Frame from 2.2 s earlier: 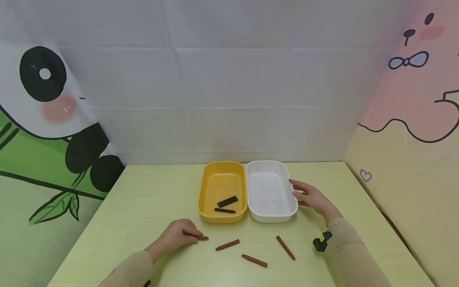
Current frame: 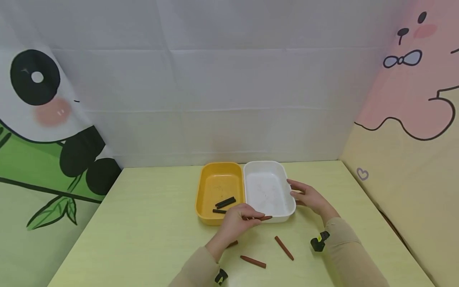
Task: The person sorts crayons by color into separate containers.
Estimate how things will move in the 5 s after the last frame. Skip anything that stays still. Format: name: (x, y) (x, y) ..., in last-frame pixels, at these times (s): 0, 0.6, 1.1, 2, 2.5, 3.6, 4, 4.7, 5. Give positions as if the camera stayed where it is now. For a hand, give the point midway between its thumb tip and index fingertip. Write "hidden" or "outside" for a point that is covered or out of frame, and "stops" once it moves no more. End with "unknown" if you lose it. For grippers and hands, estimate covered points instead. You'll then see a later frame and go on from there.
brown crayon: (258, 218) (271, 200) (276, 186) (267, 181) (270, 188) (267, 206) stops
left hand: (257, 217) (269, 200) (272, 186) (263, 181) (263, 183) (263, 189) (261, 193) (249, 201) (242, 207)

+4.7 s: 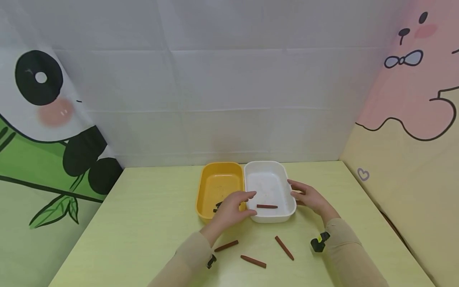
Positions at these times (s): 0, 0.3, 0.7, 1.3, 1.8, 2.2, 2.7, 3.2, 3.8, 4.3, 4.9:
brown crayon: (227, 246) (227, 246) (227, 246) (227, 246) (227, 246) (227, 246) (227, 245) (227, 245) (229, 244) (236, 238) (251, 233)
left hand: (250, 201) (242, 207) (236, 213) (232, 228) (229, 237) (227, 241) (227, 243) (226, 245) (229, 244) (235, 238) (249, 233)

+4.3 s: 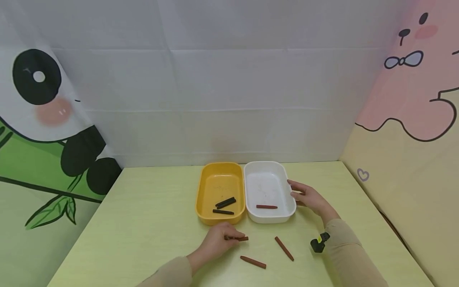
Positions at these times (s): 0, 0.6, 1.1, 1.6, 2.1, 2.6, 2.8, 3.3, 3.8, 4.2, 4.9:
brown crayon: (237, 238) (251, 234) (263, 224) (271, 204) (271, 194) (269, 189) (269, 188) (267, 183) (268, 181) (260, 188) (260, 188)
left hand: (235, 238) (250, 234) (263, 223) (270, 203) (269, 194) (266, 189) (266, 188) (264, 184) (264, 181) (262, 178) (264, 182)

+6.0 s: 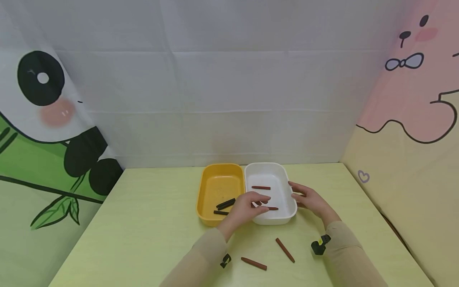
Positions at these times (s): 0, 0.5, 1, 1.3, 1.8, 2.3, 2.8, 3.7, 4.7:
brown crayon: (254, 263) (254, 263) (254, 263) (254, 263) (254, 263) (254, 263) (255, 265) (256, 254) (268, 222)
left hand: (263, 203) (262, 219) (262, 236) (260, 243) (254, 254) (252, 258) (251, 261) (252, 255) (266, 223)

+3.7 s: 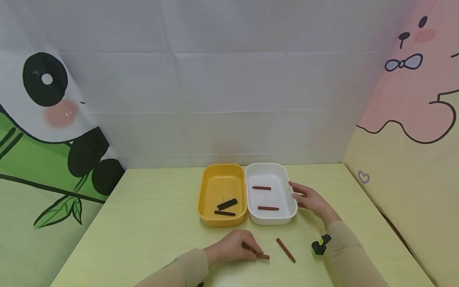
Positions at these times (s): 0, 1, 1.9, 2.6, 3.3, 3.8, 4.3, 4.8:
brown crayon: (257, 253) (269, 221) (269, 196) (269, 189) (268, 185) (265, 194) stops
left hand: (253, 254) (267, 222) (266, 195) (263, 189) (263, 186) (264, 182) (264, 185) (272, 198)

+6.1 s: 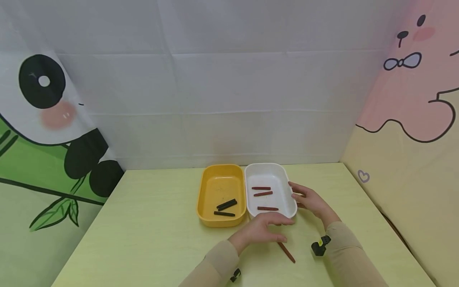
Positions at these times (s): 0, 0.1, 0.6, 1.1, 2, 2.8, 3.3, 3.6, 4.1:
brown crayon: (286, 252) (286, 252) (286, 252) (286, 252) (286, 251) (287, 250) (292, 240) (286, 220) (276, 193)
left hand: (283, 230) (284, 233) (286, 244) (285, 248) (282, 252) (283, 252) (288, 241) (283, 222) (272, 193)

